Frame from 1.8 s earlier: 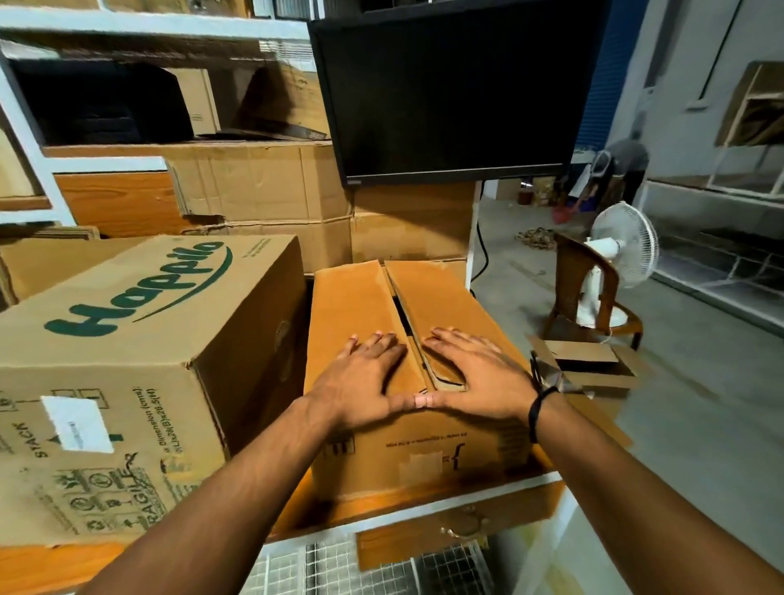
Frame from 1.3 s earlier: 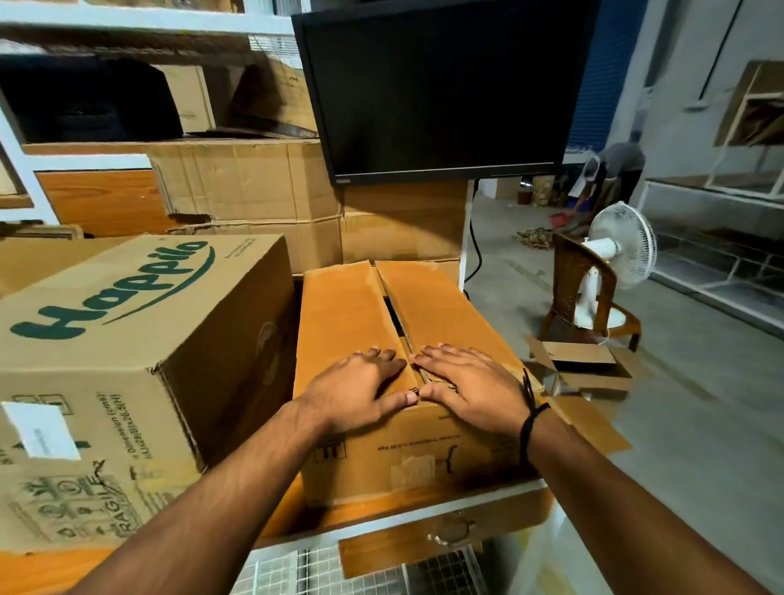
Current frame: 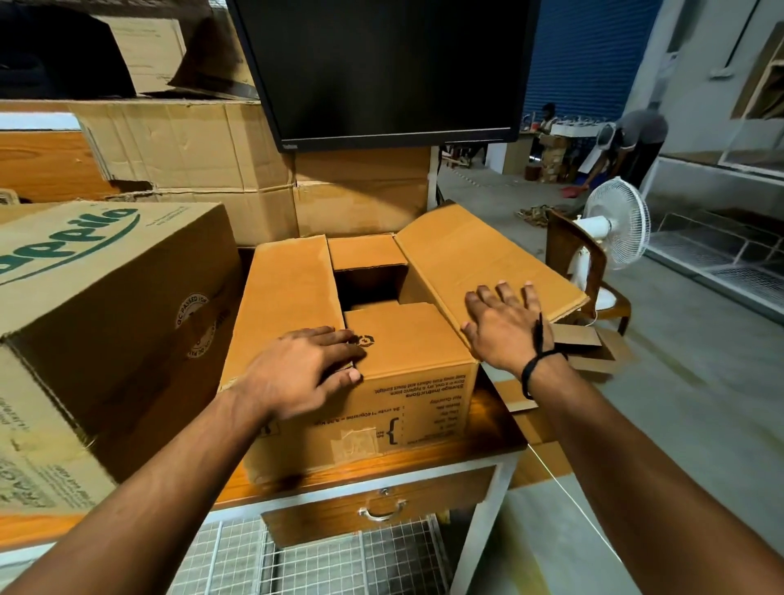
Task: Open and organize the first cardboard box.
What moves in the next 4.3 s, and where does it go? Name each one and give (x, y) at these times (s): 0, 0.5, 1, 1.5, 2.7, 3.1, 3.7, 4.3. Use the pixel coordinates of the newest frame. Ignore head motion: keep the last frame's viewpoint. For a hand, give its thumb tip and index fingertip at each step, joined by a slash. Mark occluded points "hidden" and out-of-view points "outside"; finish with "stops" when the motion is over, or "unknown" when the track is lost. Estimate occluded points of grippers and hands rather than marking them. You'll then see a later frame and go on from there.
orange-brown cardboard box: (361, 350) (360, 350) (360, 352) (341, 353) (343, 351) (345, 355) (327, 371) (323, 379)
left hand: (360, 371)/(370, 342) (390, 375)/(381, 329) (378, 361)/(365, 340) (142, 272)/(163, 264) (240, 278)/(221, 244) (191, 239)/(213, 260) (239, 305)/(257, 321) (269, 395)/(267, 333)
right hand: (464, 318)/(469, 290) (433, 331)/(440, 309) (369, 337)/(363, 311) (281, 363)/(289, 324) (307, 310)/(335, 253) (313, 250)/(335, 266) (319, 320)/(314, 317) (319, 478)/(331, 394)

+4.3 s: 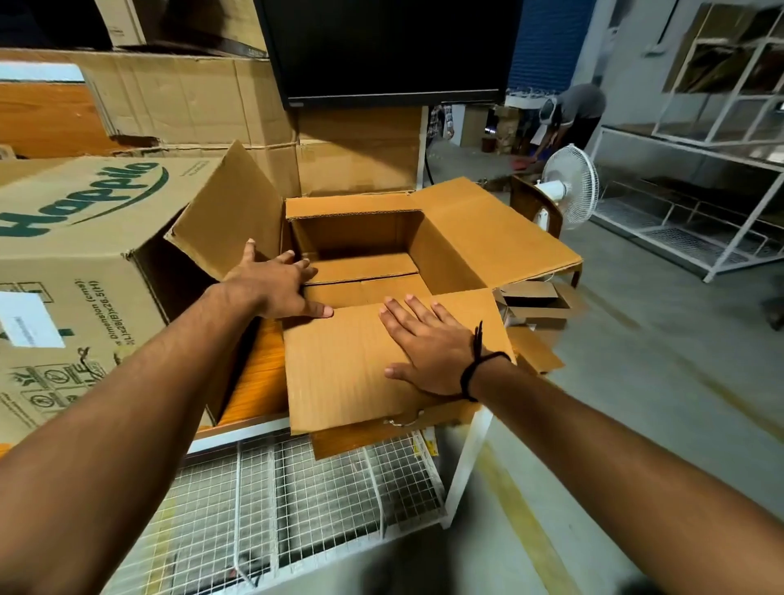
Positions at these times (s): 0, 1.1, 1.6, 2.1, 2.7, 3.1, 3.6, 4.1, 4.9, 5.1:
orange-brown cardboard box: (374, 294) (408, 289) (415, 296) (402, 290) (404, 290) (405, 293) (396, 285) (391, 289) (405, 288) (406, 287)
left hand: (332, 308)/(314, 264) (356, 261)/(330, 225) (356, 265)/(329, 227) (339, 255)/(312, 216) (332, 259)/(326, 242) (331, 258)/(325, 231) (326, 232)/(310, 201) (321, 233)/(309, 205) (333, 266)/(312, 224) (330, 264)/(314, 224)
right hand: (383, 365)/(381, 306) (444, 323)/(412, 306) (394, 256)/(387, 225) (375, 232)/(383, 192) (373, 202)/(387, 161) (353, 202)/(365, 163) (353, 211)/(359, 172) (349, 226)/(358, 182) (402, 233)/(403, 187) (391, 218)/(397, 172)

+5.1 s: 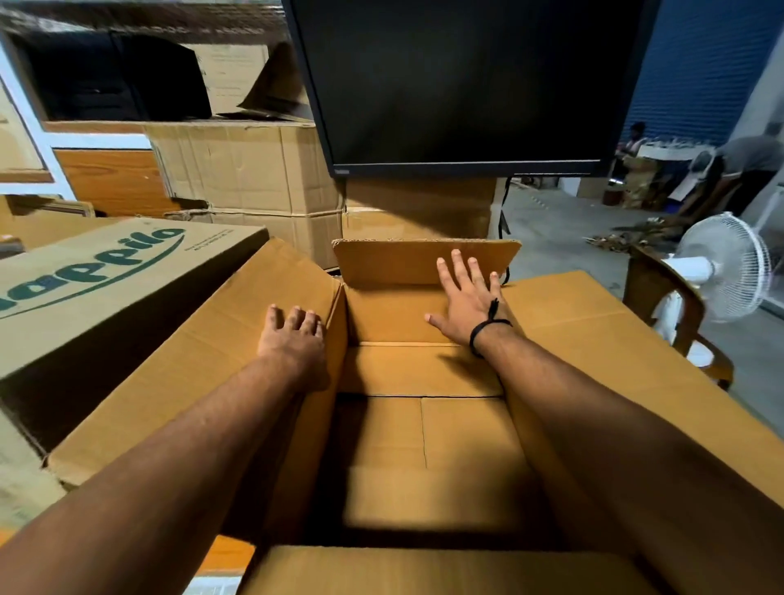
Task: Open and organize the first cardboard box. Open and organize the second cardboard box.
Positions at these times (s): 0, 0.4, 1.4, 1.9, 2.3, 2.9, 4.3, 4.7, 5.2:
orange-brown cardboard box: (426, 415) (433, 435) (437, 427) (435, 431) (434, 440) (434, 420) (424, 412) stops
Happilo cardboard box with green print: (104, 329) (104, 329) (104, 329) (104, 329) (104, 329) (104, 329) (84, 371) (108, 375) (132, 374)
left hand: (326, 372)/(322, 314) (331, 393)/(325, 331) (344, 359)/(340, 312) (339, 362)/(338, 315) (337, 364)/(335, 318) (347, 350)/(344, 305) (137, 310)/(144, 256) (46, 298)/(63, 259) (25, 282)/(22, 274)
right hand: (427, 314)/(443, 257) (422, 301)/(445, 245) (405, 309)/(412, 271) (409, 310)/(416, 281) (410, 312)/(414, 298) (415, 302)/(415, 286) (170, 302)/(175, 257) (78, 286)/(107, 250) (49, 289)/(113, 274)

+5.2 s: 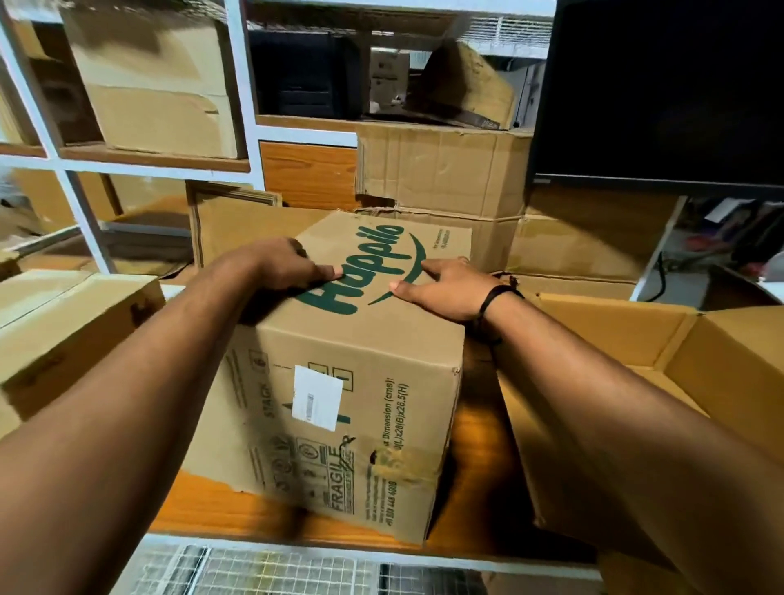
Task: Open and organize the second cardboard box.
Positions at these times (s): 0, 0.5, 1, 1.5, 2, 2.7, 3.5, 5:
Happilo cardboard box with green print: (343, 362) (273, 351) (250, 346) (250, 348) (265, 349) (277, 352) (320, 370) (316, 369)
left hand: (340, 271)/(304, 262) (265, 248)/(244, 231) (201, 233)/(221, 199) (151, 212)/(197, 175) (112, 336)/(157, 227) (245, 339)/(267, 224) (262, 400)/(306, 293) (302, 323)/(322, 305)
right hand: (388, 280)/(404, 268) (308, 288)/(321, 274) (301, 291)/(337, 275) (37, 273)/(120, 187) (124, 296)/(150, 213) (239, 280)/(284, 230) (365, 400)/(398, 338) (392, 245)/(411, 229)

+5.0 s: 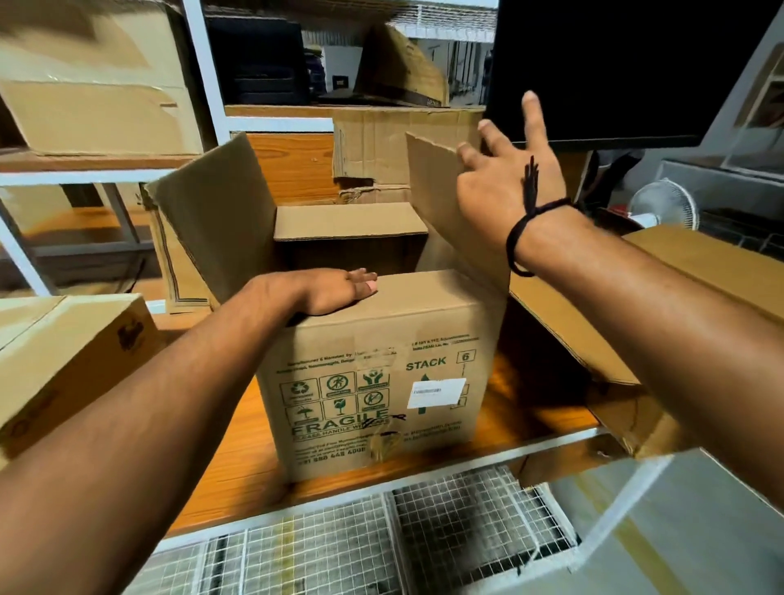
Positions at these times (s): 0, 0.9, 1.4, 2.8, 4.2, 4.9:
Happilo cardboard box with green print: (374, 331) (379, 329) (377, 332) (366, 327) (363, 336) (334, 341)
left hand: (375, 286)/(374, 273) (406, 279)/(397, 263) (398, 282)/(390, 267) (272, 267)/(263, 256) (279, 272)/(287, 269) (288, 274)/(297, 261)
right hand: (465, 202)/(467, 191) (470, 267)/(463, 238) (469, 263)/(455, 259) (318, 293)/(315, 258) (295, 169)/(305, 161) (349, 312)/(333, 231)

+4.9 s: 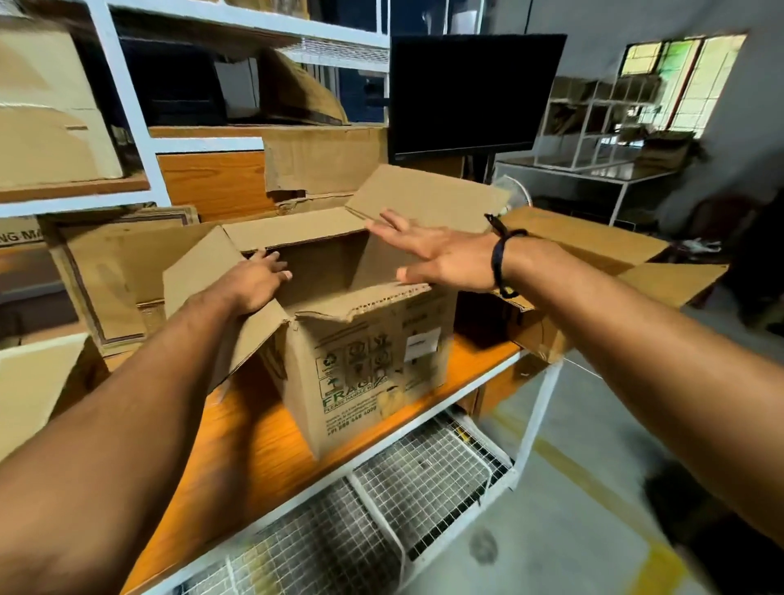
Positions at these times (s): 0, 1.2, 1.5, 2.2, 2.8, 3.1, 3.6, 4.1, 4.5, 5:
Happilo cardboard box with green print: (355, 313) (354, 310) (363, 310) (382, 316) (360, 337) (351, 324) (341, 318) (334, 320) (335, 325) (341, 329)
left hand: (287, 273)/(284, 263) (269, 279)/(288, 263) (291, 270)/(286, 251) (267, 287)/(273, 252) (261, 272)/(251, 257) (252, 254)/(242, 249) (248, 248)/(240, 247) (249, 243)/(236, 238) (249, 250)/(247, 241) (248, 241)/(220, 223)
right hand: (394, 273)/(366, 219) (374, 339)/(358, 284) (359, 306)/(331, 248) (393, 326)/(345, 260) (319, 291)/(317, 271) (300, 253)/(297, 213) (281, 227)/(281, 185) (285, 240)/(279, 202) (289, 240)/(281, 209) (297, 239)/(286, 215)

